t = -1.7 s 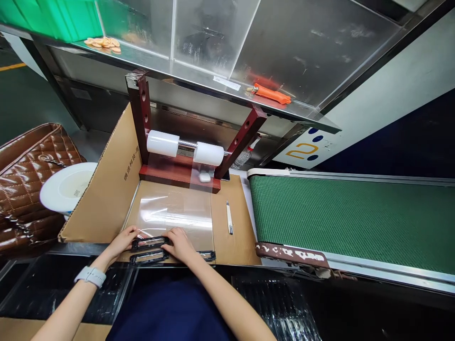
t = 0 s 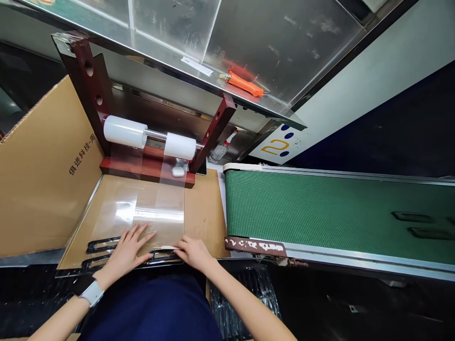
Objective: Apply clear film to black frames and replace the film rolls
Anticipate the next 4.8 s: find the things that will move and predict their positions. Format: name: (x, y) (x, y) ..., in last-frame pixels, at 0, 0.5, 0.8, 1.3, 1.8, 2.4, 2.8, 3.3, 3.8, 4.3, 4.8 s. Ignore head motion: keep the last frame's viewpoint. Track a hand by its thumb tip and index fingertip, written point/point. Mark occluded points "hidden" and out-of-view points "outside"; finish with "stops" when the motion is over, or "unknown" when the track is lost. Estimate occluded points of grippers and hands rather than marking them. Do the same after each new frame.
white utility knife: (169, 248) (164, 247) (171, 246) (193, 245) (159, 247) (106, 252) (110, 251) (129, 246) (154, 240) (111, 235) (128, 231)
left hand: (149, 251)/(155, 232) (145, 259)/(156, 234) (145, 259)/(155, 234) (145, 258)/(155, 234) (99, 259)/(104, 233) (85, 259)/(93, 240) (87, 260)/(93, 240) (86, 261)/(93, 240) (89, 250)/(93, 232) (95, 242)/(98, 229) (94, 244)/(97, 229)
right hand: (175, 250)/(171, 245) (170, 249)/(168, 244) (177, 247)/(173, 244) (199, 246)/(196, 244) (165, 249)/(162, 243) (110, 254)/(110, 249) (116, 252)/(115, 248) (135, 248)/(134, 245) (158, 241)/(156, 238) (115, 235)/(114, 231) (133, 231)/(131, 229)

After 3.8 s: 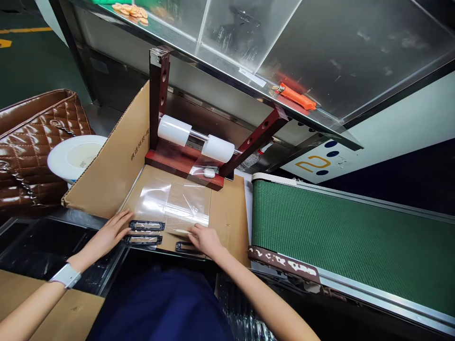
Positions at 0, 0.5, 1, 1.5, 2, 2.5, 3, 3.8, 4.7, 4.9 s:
black plastic frame: (147, 225) (147, 225) (147, 225) (147, 225) (149, 226) (157, 228) (163, 235) (152, 265) (153, 286) (146, 289)
white utility knife: (182, 232) (147, 218) (160, 218) (202, 221) (214, 227) stops
left hand: (130, 228)/(133, 213) (133, 221)/(136, 211) (132, 223)/(136, 211) (132, 220)/(134, 209) (124, 247)/(130, 244) (150, 233)/(152, 227) (145, 239)/(147, 229) (140, 261)/(140, 245) (158, 290)/(150, 276) (150, 299)/(144, 287)
right hand: (187, 233)/(185, 231) (151, 219)/(150, 216) (166, 219)/(163, 217) (201, 228)/(199, 218) (164, 231)/(160, 222) (169, 242)/(171, 234) (179, 246)/(172, 242) (166, 236)/(155, 236) (153, 272)/(148, 261) (146, 280)/(146, 266)

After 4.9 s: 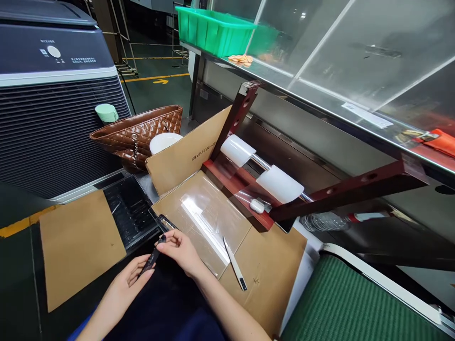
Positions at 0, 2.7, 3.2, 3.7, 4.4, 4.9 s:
black plastic frame: (153, 257) hidden hidden (126, 223) (128, 219) (123, 225)
left hand: (151, 269)/(152, 258) (129, 189)/(127, 188) unknown

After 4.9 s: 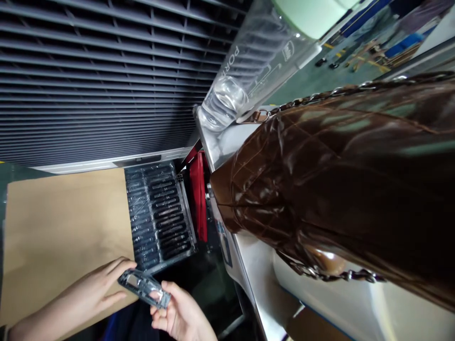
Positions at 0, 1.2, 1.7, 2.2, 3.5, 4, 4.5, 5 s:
black plastic frame: (144, 288) (139, 182) hidden hidden hidden hidden hidden hidden
black plastic frame: hidden (160, 178) (160, 178) (159, 182) (151, 198) (162, 187) stops
black plastic frame: hidden (154, 188) (154, 188) (154, 188) (154, 188) (154, 188) (157, 194) (150, 197)
left hand: (123, 291)/(134, 266) (151, 182)/(149, 176) (151, 184)/(145, 172) (148, 188)/(149, 178) (144, 188)/(154, 187) (129, 190)/(135, 188) (129, 195)/(133, 193) (139, 200)/(145, 196)
right hand: (163, 278)/(151, 297) (181, 247)/(179, 247) (173, 212)/(174, 207) (164, 185)/(162, 183) (158, 182)/(157, 183) (176, 181)/(174, 179) (168, 196)/(165, 191) (159, 201)/(161, 195)

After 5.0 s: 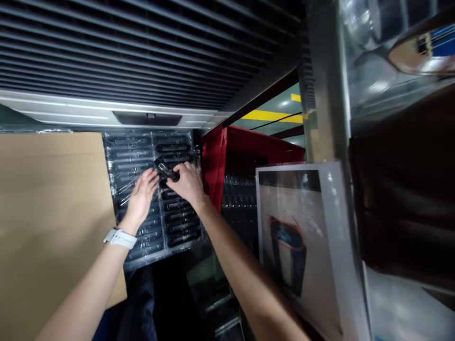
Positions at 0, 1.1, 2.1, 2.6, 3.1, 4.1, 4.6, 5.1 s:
black plastic frame: (168, 171) (178, 171) (176, 170) (176, 170) (176, 170) hidden hidden hidden
black plastic frame: (179, 168) (179, 168) (165, 201) (177, 183) (177, 182) hidden hidden hidden
left hand: (145, 173)/(152, 169) (142, 168)/(149, 166) (155, 181)/(169, 179) (130, 179)/(141, 174) (131, 184)/(140, 180) (127, 236)/(140, 224) outside unknown
right hand: (171, 178)/(174, 171) (193, 168)/(190, 162) unknown

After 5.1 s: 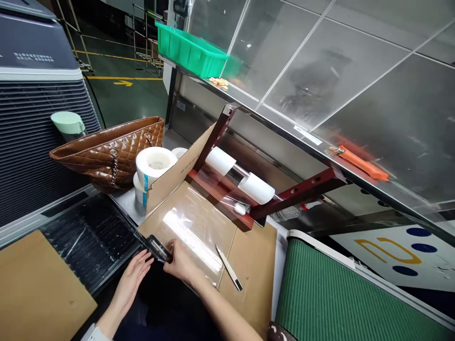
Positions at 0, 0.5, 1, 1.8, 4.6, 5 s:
black plastic frame: (159, 249) (109, 266) (73, 242) (100, 205) hidden hidden
left hand: (144, 256)/(146, 250) (79, 253)/(97, 244) (32, 241)/(49, 236) (43, 297)/(38, 302) (157, 283)/(160, 285) (179, 278)/(180, 280)
right hand: (167, 266)/(166, 246) (102, 277)/(114, 247) (81, 219)/(83, 226) (98, 197)/(100, 196) (207, 300)/(209, 269) (198, 300)/(207, 282)

